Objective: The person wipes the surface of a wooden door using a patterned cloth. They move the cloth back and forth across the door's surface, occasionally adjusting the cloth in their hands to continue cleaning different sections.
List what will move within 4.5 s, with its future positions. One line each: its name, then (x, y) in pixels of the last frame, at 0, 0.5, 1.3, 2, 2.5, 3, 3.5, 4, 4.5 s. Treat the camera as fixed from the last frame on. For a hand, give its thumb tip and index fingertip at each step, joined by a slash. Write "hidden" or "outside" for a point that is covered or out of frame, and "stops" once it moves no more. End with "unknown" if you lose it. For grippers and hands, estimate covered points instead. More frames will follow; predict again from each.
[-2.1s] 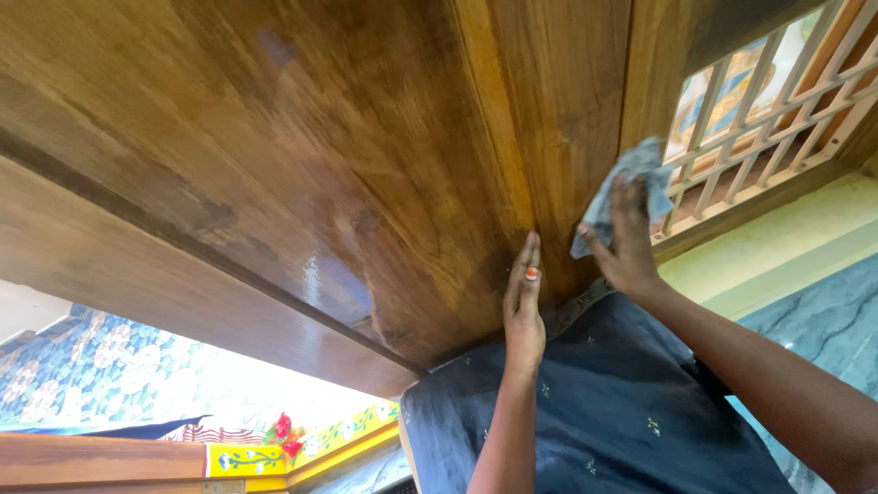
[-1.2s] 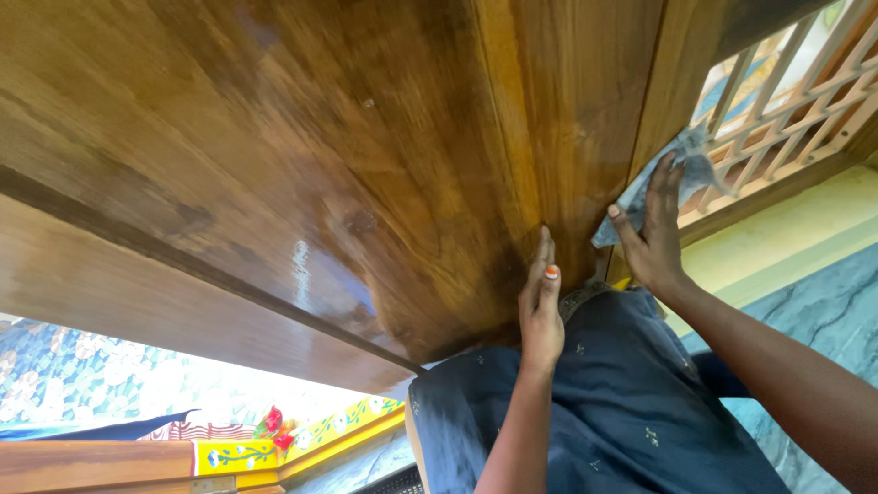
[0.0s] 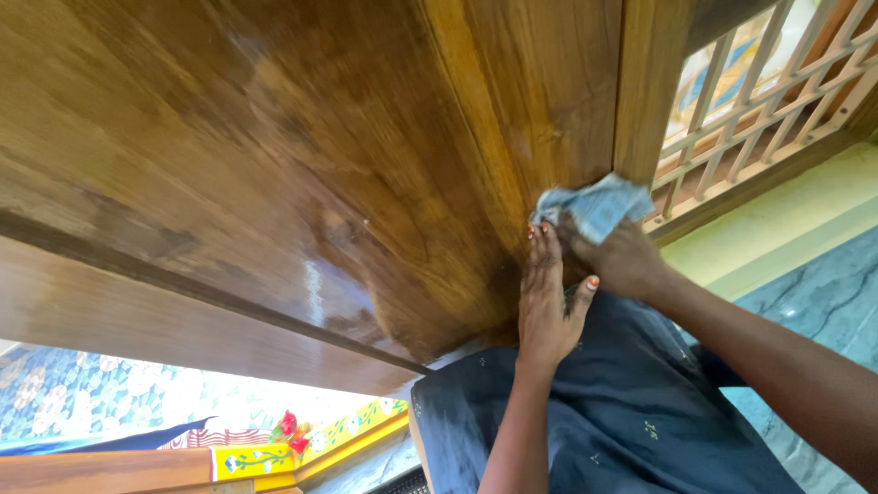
light blue patterned cloth: (594, 207) (596, 212) (595, 206) (589, 208) (577, 212) (563, 226) (559, 220) (564, 226) (611, 178)
left hand: (598, 277)/(542, 224) (600, 279)/(544, 226) (602, 277)/(547, 222) (605, 274)/(548, 223) (620, 288)/(554, 249) (589, 276)/(525, 230) (566, 270)/(506, 238) (578, 273)/(511, 240) (571, 268)/(511, 232)
right hand: (576, 262)/(557, 224) (563, 282)/(551, 228) (558, 277)/(543, 221) (567, 282)/(546, 233) (565, 263)/(544, 226) (565, 272)/(539, 230) (548, 261)/(529, 232) (544, 280)/(528, 238) (597, 201)/(637, 145)

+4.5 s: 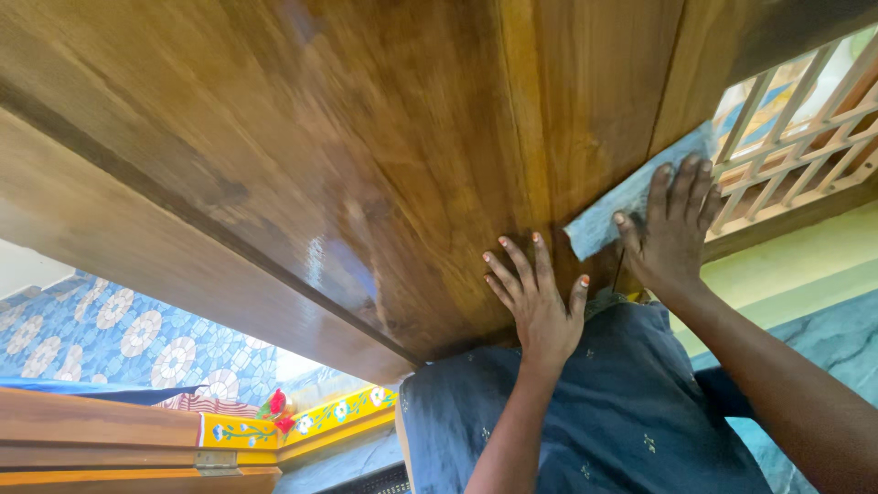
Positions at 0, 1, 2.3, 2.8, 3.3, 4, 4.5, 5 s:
light blue patterned cloth: (637, 195) (625, 212) (602, 211) (608, 213) (648, 201) (596, 212) (622, 126) (606, 208)
left hand: (587, 275)/(534, 234) (587, 277)/(542, 234) (586, 276)/(543, 233) (588, 276)/(545, 232) (587, 276)/(545, 233) (630, 271)/(568, 233) (598, 156)/(560, 125) (584, 213)/(561, 207)
right hand: (620, 215)/(666, 165) (584, 251)/(619, 188) (579, 248)/(599, 191) (586, 277)/(587, 214) (617, 221)/(687, 165) (604, 250)/(594, 209) (649, 221)/(664, 175) (645, 209)/(681, 161)

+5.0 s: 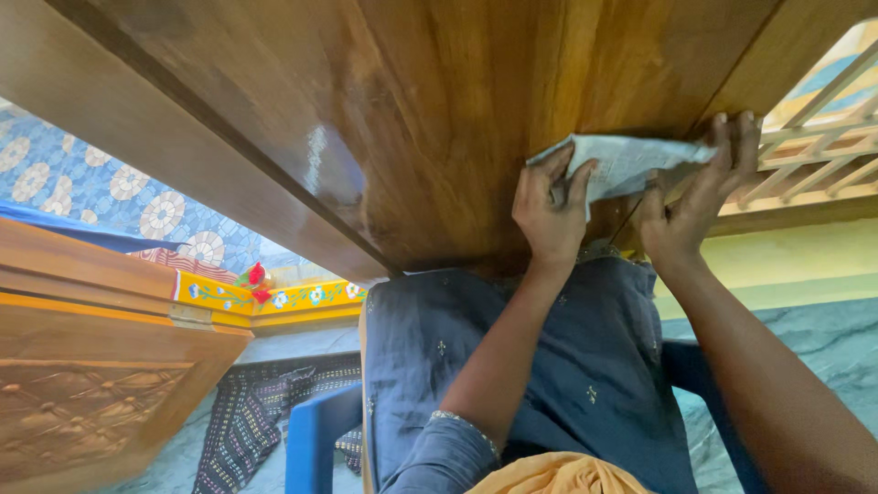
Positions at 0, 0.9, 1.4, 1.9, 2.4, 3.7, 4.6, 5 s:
light blue patterned cloth: (617, 162) (626, 123) (652, 44) (607, 170) (584, 210) (626, 58) (588, 149) (593, 147)
left hand: (591, 162)/(568, 150) (615, 112)/(569, 91) (657, 35)/outside (613, 173)/(573, 143) (585, 214)/(555, 183) outside (606, 155)/(635, 127) (608, 195)/(587, 154)
right hand: (661, 174)/(719, 127) (643, 169)/(706, 112) (639, 166)/(712, 114) (635, 173)/(729, 114) (646, 180)/(717, 121) (627, 172)/(692, 101) (605, 193)/(625, 131) (604, 188)/(632, 132)

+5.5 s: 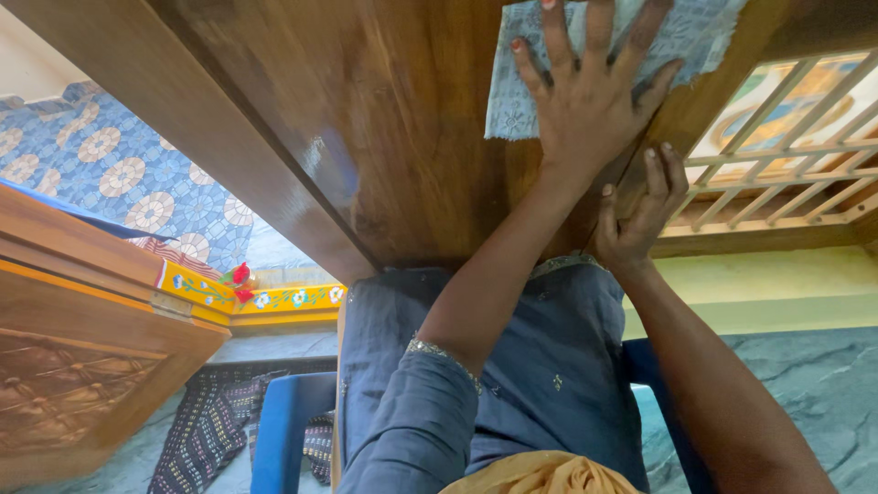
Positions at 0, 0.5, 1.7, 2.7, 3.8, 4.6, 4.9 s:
light blue patterned cloth: (604, 62) (590, 138) (603, 81) (494, 226) (381, 187) (502, 227) (501, 222)
left hand: (678, 49)/outside (640, 143)/(658, 109) (637, 68)/(564, 10) (518, 225)/(506, 197) (380, 178)/(318, 173) (527, 237)/(530, 211) (522, 233)/(531, 209)
right hand: (612, 185)/(652, 152) (622, 188)/(649, 151) (607, 184)/(637, 144) (595, 188)/(638, 138) (515, 244)/(511, 203) (521, 247)/(521, 211) (518, 246)/(526, 202)

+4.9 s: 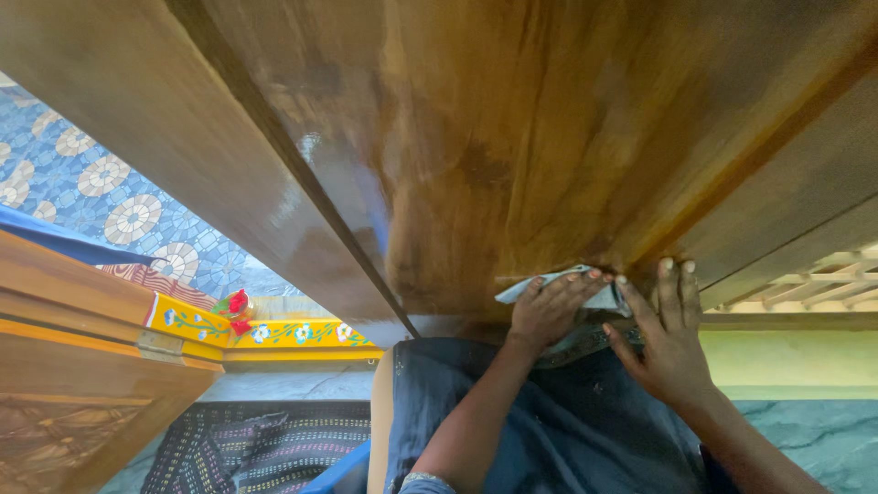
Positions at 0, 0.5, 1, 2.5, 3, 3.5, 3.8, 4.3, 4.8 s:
light blue patterned cloth: (565, 287) (456, 266) (483, 282) (485, 226) (364, 264) (263, 266) (308, 265) (259, 279) (393, 265)
left hand: (588, 299)/(605, 277) (479, 258)/(400, 238) (501, 280)/(464, 259) (513, 219)/(446, 181) (337, 251)/(270, 248) (293, 269)/(215, 270) (377, 263)/(295, 258) (258, 281)/(231, 258) (436, 265)/(410, 242)
right hand: (605, 331)/(619, 282) (610, 328)/(623, 278) (621, 323)/(627, 273) (618, 322)/(628, 268) (622, 312)/(639, 276) (630, 320)/(642, 288) (632, 313)/(639, 284) (624, 306)/(633, 266) (608, 311)/(619, 270)

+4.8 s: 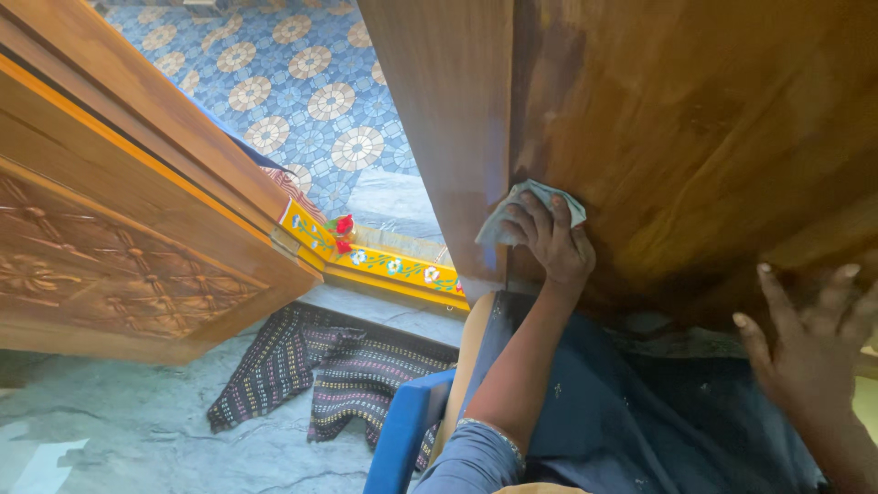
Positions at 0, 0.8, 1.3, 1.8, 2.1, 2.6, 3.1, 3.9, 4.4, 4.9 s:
light blue patterned cloth: (530, 210) (688, 341) (664, 370) (653, 343) (625, 350) (579, 355) (619, 354) (668, 341) (656, 367) (656, 432)
left hand: (572, 221)/(555, 190) (653, 309)/(689, 309) (633, 341)/(640, 329) (576, 313)/(587, 308) (582, 313)/(597, 310) (574, 307)/(594, 317) (561, 310)/(552, 296) (656, 373)/(650, 351) (550, 306)/(557, 314) (683, 313)/(669, 298)
right hand: (741, 320)/(772, 280) (769, 312)/(727, 310) (659, 346)/(661, 350) (709, 311)/(709, 303) (660, 360)/(664, 334) (649, 351)/(625, 343) (661, 355)/(646, 342) (679, 341)/(669, 337) (748, 327)/(742, 328) (700, 374)/(646, 373)

